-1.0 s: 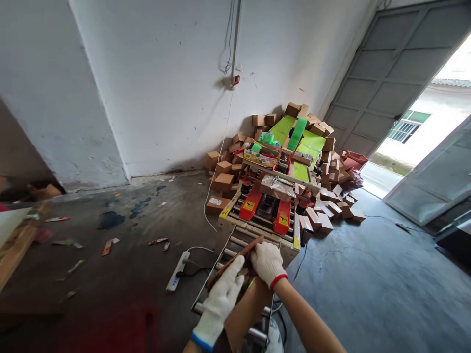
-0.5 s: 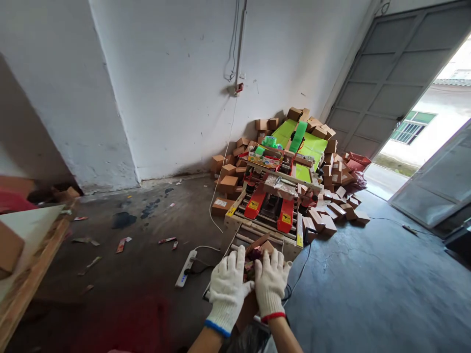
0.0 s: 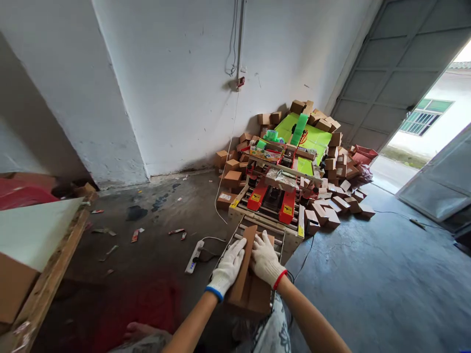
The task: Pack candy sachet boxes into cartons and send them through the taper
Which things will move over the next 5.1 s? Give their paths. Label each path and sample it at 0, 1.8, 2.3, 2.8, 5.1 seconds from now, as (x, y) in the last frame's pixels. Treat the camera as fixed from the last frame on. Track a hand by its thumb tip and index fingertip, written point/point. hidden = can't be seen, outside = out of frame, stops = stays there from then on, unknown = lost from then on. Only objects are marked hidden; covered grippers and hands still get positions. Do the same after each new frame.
brown carton of candy sachets: (15, 289) outside (40, 328) (264, 262) (262, 267)
right hand: (249, 254)/(246, 247) outside (162, 261)/(166, 253) (282, 244)/(282, 237) (262, 235)/(266, 225)

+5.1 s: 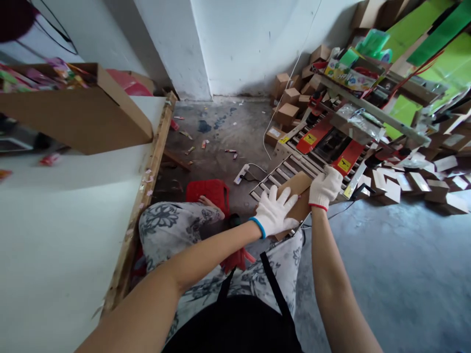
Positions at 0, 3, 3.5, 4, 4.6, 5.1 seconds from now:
brown carton of candy sachets: (77, 110) (44, 208) (220, 186) (295, 197) (293, 199) (291, 196)
right hand: (305, 177)/(312, 170) (53, 198)/(80, 195) (270, 175)/(282, 161) (322, 197)/(334, 186) (312, 185)/(313, 191) (312, 183)/(316, 181)

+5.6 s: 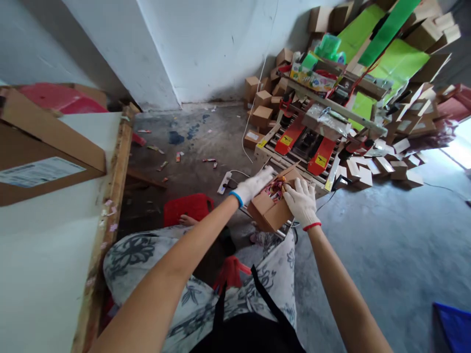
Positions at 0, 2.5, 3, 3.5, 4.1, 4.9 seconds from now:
brown carton of candy sachets: (46, 149) (61, 224) (141, 196) (275, 204) (276, 208) (278, 207)
right hand: (286, 191)/(285, 185) outside/(39, 234) (178, 185)/(202, 152) (307, 197)/(315, 184) (293, 190)/(294, 195) (277, 193)/(278, 193)

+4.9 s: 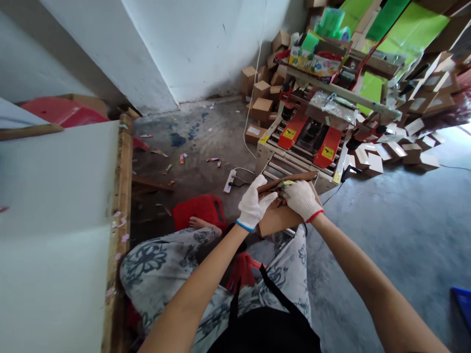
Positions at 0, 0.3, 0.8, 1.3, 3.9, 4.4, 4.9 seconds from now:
brown carton of candy sachets: (286, 204) (283, 207) (284, 206) (288, 221) hidden hidden hidden
brown carton of candy sachets: outside outside outside outside outside (176, 214) (293, 212)
left hand: (275, 196)/(262, 178) (272, 191)/(262, 176) (272, 191)/(263, 178) (281, 220)/(278, 203) unknown
right hand: (284, 192)/(285, 193) (292, 194)/(292, 187) (287, 187)/(291, 178) (299, 210)/(296, 200) (74, 232)/(87, 222) (239, 185)/(244, 165) (323, 202)/(330, 190)

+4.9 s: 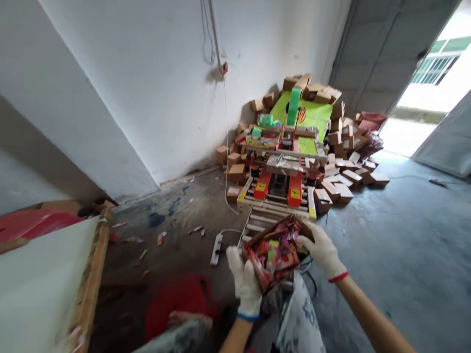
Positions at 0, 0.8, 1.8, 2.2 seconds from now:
right hand: (300, 236)/(303, 223) (274, 233)/(281, 235) (284, 255)/(285, 251) (276, 306)/(274, 262)

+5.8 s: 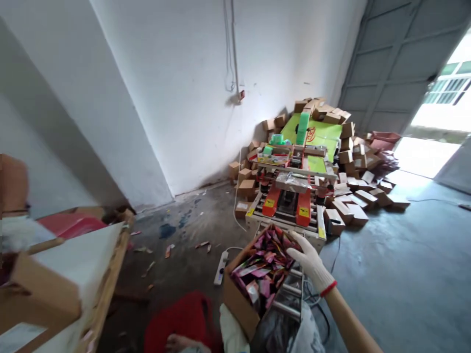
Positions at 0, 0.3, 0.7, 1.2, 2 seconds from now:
brown carton of candy sachets: (261, 277) (280, 267) (275, 265) (273, 270) (285, 270)
right hand: (289, 249)/(290, 232) (298, 249)/(297, 242) (291, 250)/(295, 256) (286, 243)/(286, 249) (271, 284)/(282, 258)

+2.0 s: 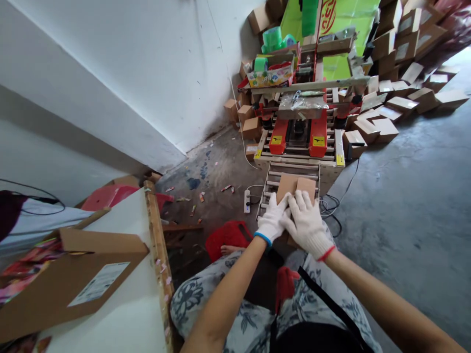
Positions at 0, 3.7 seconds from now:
brown carton of candy sachets: (74, 279) (295, 213)
left hand: (290, 210)/(287, 195) (299, 215)/(301, 195)
right hand: (282, 217)/(291, 194) (327, 224)/(316, 204)

